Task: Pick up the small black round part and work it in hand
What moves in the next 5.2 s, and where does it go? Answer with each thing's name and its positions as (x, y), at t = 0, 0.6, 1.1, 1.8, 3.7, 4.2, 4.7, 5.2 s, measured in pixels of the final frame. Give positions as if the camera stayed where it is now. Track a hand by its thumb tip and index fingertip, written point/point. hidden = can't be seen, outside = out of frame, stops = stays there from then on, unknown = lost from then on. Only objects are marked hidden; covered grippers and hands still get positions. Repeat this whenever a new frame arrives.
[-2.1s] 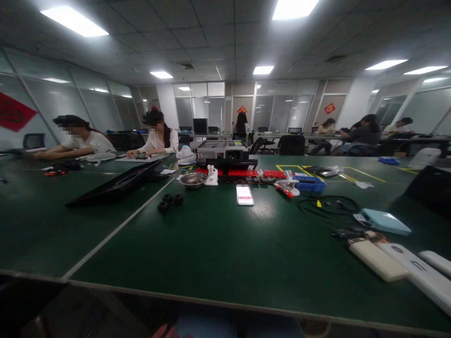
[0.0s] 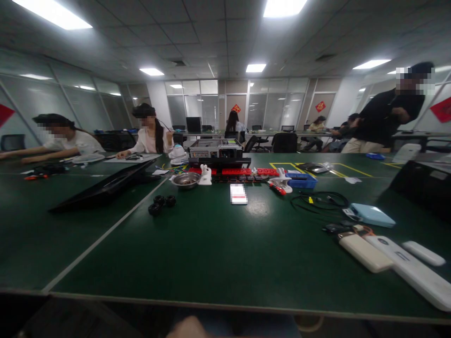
small black round part: hidden hidden (185, 226) (167, 210) stops
small black round part: (159, 201) (159, 201) (159, 201) (159, 201) hidden (231, 209) (226, 216) (230, 222)

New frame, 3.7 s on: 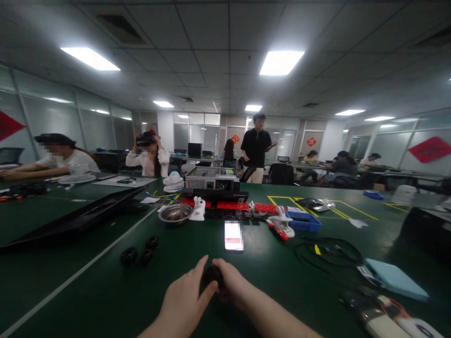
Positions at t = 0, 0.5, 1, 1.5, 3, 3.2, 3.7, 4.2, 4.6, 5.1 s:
small black round part: hidden (223, 263) (217, 274) (221, 286) (224, 278) (225, 278) (225, 280) (224, 277) (225, 278) (224, 281)
left hand: (212, 279)/(207, 260) (218, 255)/(223, 269) (217, 262)/(218, 265) (218, 266)/(219, 289) (230, 288)/(228, 270) (227, 277)/(229, 279) (228, 293)/(228, 269) (228, 277)/(227, 274) (228, 289)/(227, 268) (228, 277)/(228, 279)

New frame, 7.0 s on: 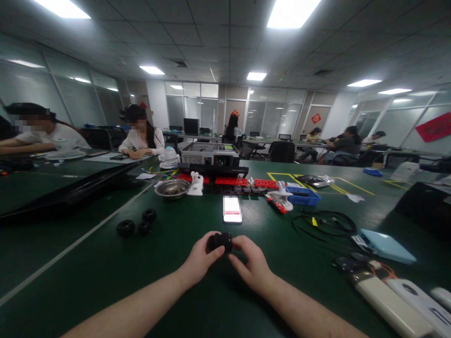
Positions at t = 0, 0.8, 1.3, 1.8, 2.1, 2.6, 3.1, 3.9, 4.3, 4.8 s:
small black round part: (222, 243) (222, 250) (223, 249) (223, 247) (222, 247) (223, 248) (224, 250) (224, 247) (223, 246) (225, 254)
left hand: (225, 247)/(225, 237) (227, 248)/(226, 250) (227, 260)/(229, 241) (225, 248)/(229, 248) (227, 251)/(226, 245) (227, 250)/(225, 247) (226, 262)/(227, 241) (225, 260)/(227, 238) (225, 247)/(224, 244) (226, 265)/(230, 242)
right hand: (233, 255)/(229, 245) (230, 260)/(230, 246) (232, 244)/(230, 243) (233, 256)/(230, 240) (235, 249)/(233, 232) (230, 257)/(228, 242) (237, 239)/(234, 252) (233, 245)/(231, 246) (231, 257)/(228, 237) (233, 243)/(236, 258)

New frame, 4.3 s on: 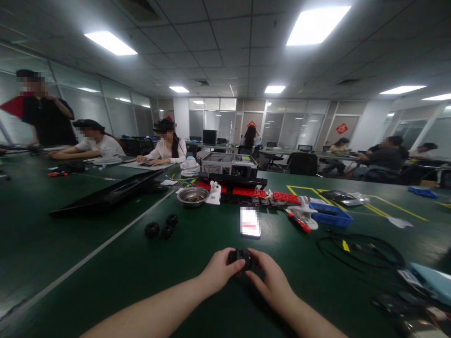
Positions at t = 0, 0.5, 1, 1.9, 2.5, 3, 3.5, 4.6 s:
left hand: (245, 261)/(243, 257) (246, 281)/(250, 256) (245, 261)/(245, 262) (243, 260)/(242, 255) (246, 276)/(247, 252) (245, 262)/(242, 259) (246, 273)/(246, 251) (244, 255)/(243, 258)
right hand: (251, 272)/(247, 251) (252, 258)/(255, 275) (247, 279)/(249, 260) (251, 272)/(247, 252) (253, 258)/(252, 271) (249, 276)/(248, 253) (251, 261)/(249, 266) (249, 270)/(249, 257)

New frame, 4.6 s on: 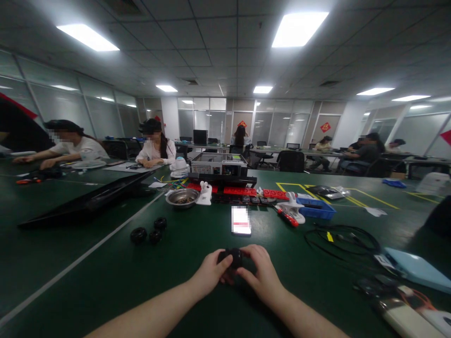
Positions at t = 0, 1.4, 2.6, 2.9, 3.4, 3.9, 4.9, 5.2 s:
left hand: (233, 254)/(234, 256) (236, 267)/(235, 253) (238, 269)/(236, 252) (236, 265)/(235, 253) (236, 272)/(236, 250) (235, 269)/(235, 248) (236, 266)/(234, 249) (237, 271)/(236, 251)
right hand: (239, 268)/(239, 256) (246, 254)/(239, 251) (241, 268)/(239, 251) (242, 273)/(238, 251) (243, 255)/(243, 267) (243, 262)/(239, 252) (243, 259)/(241, 249) (243, 257)/(241, 259)

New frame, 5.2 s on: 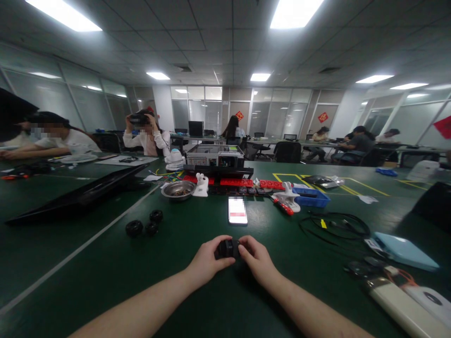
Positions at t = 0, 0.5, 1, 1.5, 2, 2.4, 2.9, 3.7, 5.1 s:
left hand: (234, 259)/(233, 240) (231, 252)/(230, 240) (233, 258)/(232, 237) (232, 257)/(232, 239) (232, 255)/(232, 240) (233, 255)/(232, 241) (233, 265)/(235, 240) (231, 261)/(234, 240) (230, 243)/(230, 245)
right hand: (239, 246)/(238, 248) (237, 255)/(236, 240) (237, 251)/(235, 252) (235, 258)/(236, 245) (234, 258)/(235, 248) (234, 260)/(235, 241) (243, 250)/(241, 258) (241, 242)/(241, 260) (233, 261)/(233, 240)

